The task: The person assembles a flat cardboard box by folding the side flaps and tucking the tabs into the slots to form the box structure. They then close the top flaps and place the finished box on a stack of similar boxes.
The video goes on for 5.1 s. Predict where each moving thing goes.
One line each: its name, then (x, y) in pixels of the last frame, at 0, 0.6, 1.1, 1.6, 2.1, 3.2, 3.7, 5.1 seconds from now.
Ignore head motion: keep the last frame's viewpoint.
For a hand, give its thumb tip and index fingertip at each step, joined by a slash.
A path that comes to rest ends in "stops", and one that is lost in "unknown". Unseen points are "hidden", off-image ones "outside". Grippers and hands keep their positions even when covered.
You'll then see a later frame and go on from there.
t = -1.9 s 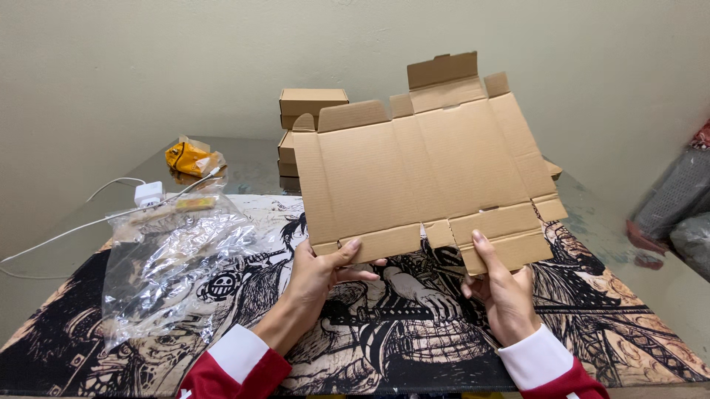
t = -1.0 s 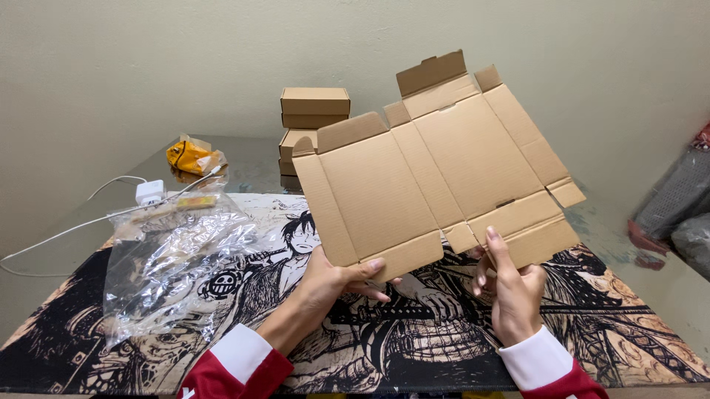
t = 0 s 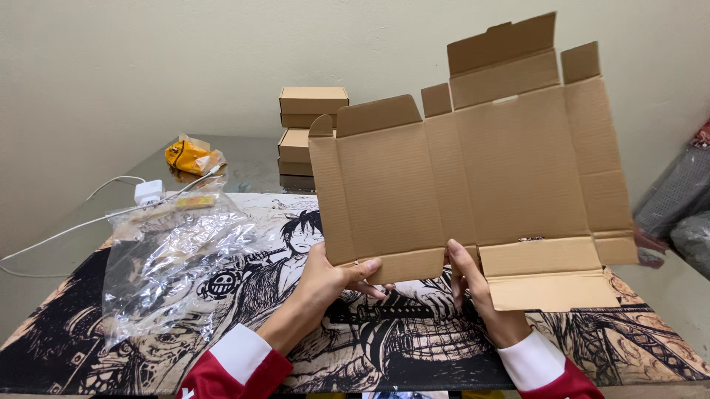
flat brown cardboard box blank: (449, 181) (450, 189) (444, 186) (452, 184) (431, 178) (422, 167) (415, 150) (398, 141)
left hand: (381, 264)/(374, 242) (399, 278)/(394, 260) (409, 311)/(404, 289) (400, 271)/(395, 269) (401, 286)/(392, 289) (374, 245)/(370, 239) (383, 253)/(381, 251) (373, 252)/(373, 241)
right hand: (452, 241)/(450, 282) (448, 249)/(451, 275) (466, 241)/(471, 244) (446, 254)/(450, 269) (442, 258)/(440, 253) (464, 241)/(457, 232) (470, 236)/(465, 228) (475, 233)/(474, 241)

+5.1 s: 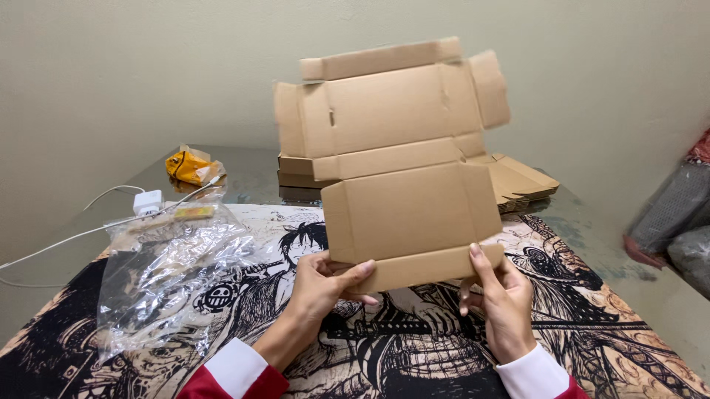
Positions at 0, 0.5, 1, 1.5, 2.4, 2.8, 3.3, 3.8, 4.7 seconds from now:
flat brown cardboard box blank: (397, 158) (400, 160) (402, 164) (401, 159) (405, 172) (408, 171) (408, 174) (410, 172) (414, 170)
left hand: (372, 268)/(371, 257) (381, 282)/(378, 261) (374, 270)/(372, 253) (373, 269)/(368, 255) (376, 274)/(377, 260) (376, 273)/(377, 261) (369, 267)/(368, 256) (380, 275)/(383, 266) (378, 272)/(383, 258)
right hand: (473, 250)/(472, 258) (484, 248)/(482, 262) (483, 251)/(482, 264) (477, 259)/(479, 253) (480, 252)/(482, 267) (478, 253)/(481, 270) (469, 256)/(471, 274) (459, 260)/(459, 266) (455, 266)/(456, 268)

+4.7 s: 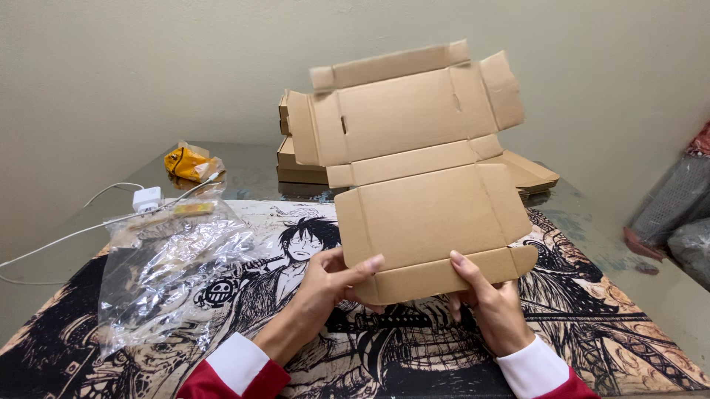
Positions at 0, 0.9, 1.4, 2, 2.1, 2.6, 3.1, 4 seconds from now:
flat brown cardboard box blank: (413, 163) (397, 183) (370, 200) (374, 181) (371, 182) (363, 179) (349, 191) (335, 188)
left hand: (377, 265)/(382, 251) (378, 259)/(386, 259) (406, 298)/(405, 300) (388, 270)/(387, 278) (380, 264)/(382, 262) (393, 276)/(386, 279) (398, 280)/(389, 288) (390, 270)/(382, 280)
right hand: (454, 259)/(455, 261) (443, 271)/(447, 276) (461, 251)/(449, 252) (440, 268)/(438, 279) (440, 268)/(434, 272) (441, 262)/(441, 271) (443, 263)/(437, 268) (446, 259)/(445, 269)

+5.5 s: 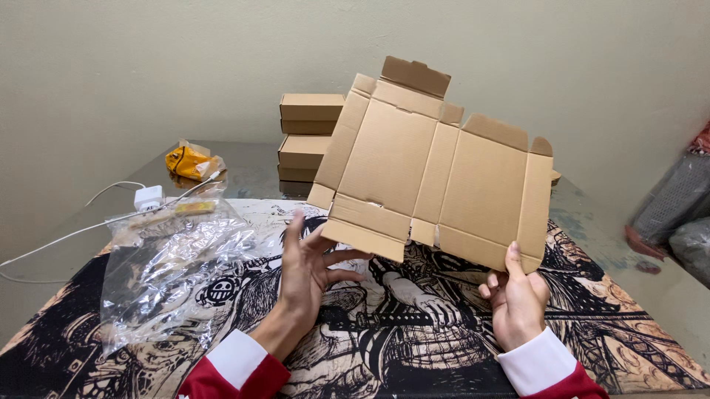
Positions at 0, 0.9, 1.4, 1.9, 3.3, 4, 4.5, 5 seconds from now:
flat brown cardboard box blank: (436, 172) (422, 189) (430, 189) (429, 192) (437, 204) stops
left hand: (297, 214)/(354, 217) (345, 233)/(342, 232) (350, 237)/(350, 240) (350, 237)/(352, 240) (367, 260)/(357, 250) (376, 258)/(373, 247) (381, 263)/(375, 252) (381, 263)/(376, 249)
right hand: (513, 243)/(516, 266) (500, 240)/(503, 250) (500, 239)/(497, 254) (498, 241)/(494, 257) (494, 240)/(499, 256) (475, 243)/(477, 259) (481, 240)/(487, 257) (471, 243)/(477, 258)

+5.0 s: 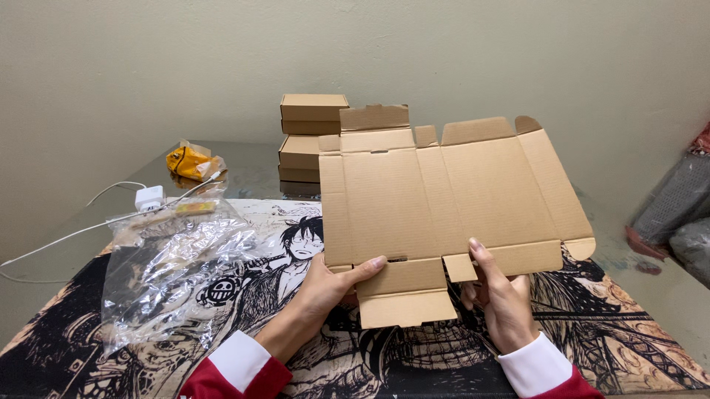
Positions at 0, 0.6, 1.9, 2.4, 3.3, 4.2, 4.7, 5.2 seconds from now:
flat brown cardboard box blank: (439, 199) (441, 195) (442, 192) (427, 173) (431, 184) (394, 158) (399, 154) (416, 142)
left hand: (382, 264)/(377, 249) (382, 262)/(379, 250) (386, 262)/(381, 243) (405, 291)/(397, 264) (371, 250)/(378, 251) (377, 254)/(369, 237) (368, 244)/(366, 247) (333, 223)/(337, 227)
right hand: (472, 244)/(478, 258) (472, 244)/(482, 250) (437, 273)/(433, 262) (444, 264)/(441, 274) (433, 274)/(427, 269) (437, 268)/(436, 275) (465, 248)/(465, 258) (474, 245)/(478, 272)

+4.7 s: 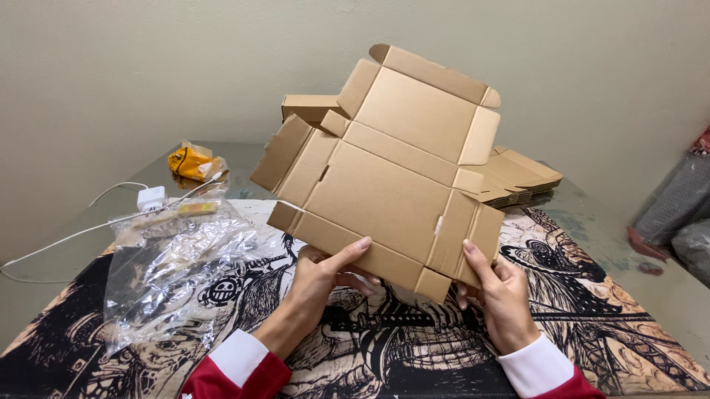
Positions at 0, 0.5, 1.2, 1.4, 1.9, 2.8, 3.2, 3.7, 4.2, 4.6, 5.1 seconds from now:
flat brown cardboard box blank: (399, 154) (417, 143) (421, 160) (414, 142) (410, 169) (417, 158) (417, 156) (408, 151) (390, 146) stops
left hand: (369, 244)/(367, 247) (334, 223)/(338, 227) (366, 253)/(356, 254) (373, 252)/(335, 255) (388, 273)/(384, 252) (380, 261)/(374, 254) (379, 261)/(377, 249) (369, 256)/(351, 257) (355, 251)/(368, 248) stops
right hand: (466, 249)/(466, 259) (475, 245)/(478, 272) (520, 235)/(503, 237) (476, 245)/(476, 248) (465, 253)/(462, 252) (458, 254)/(457, 259) (459, 253)/(456, 255) (472, 248)/(468, 238) (499, 237)/(478, 238) (499, 242)/(473, 245) (491, 247)/(472, 239)

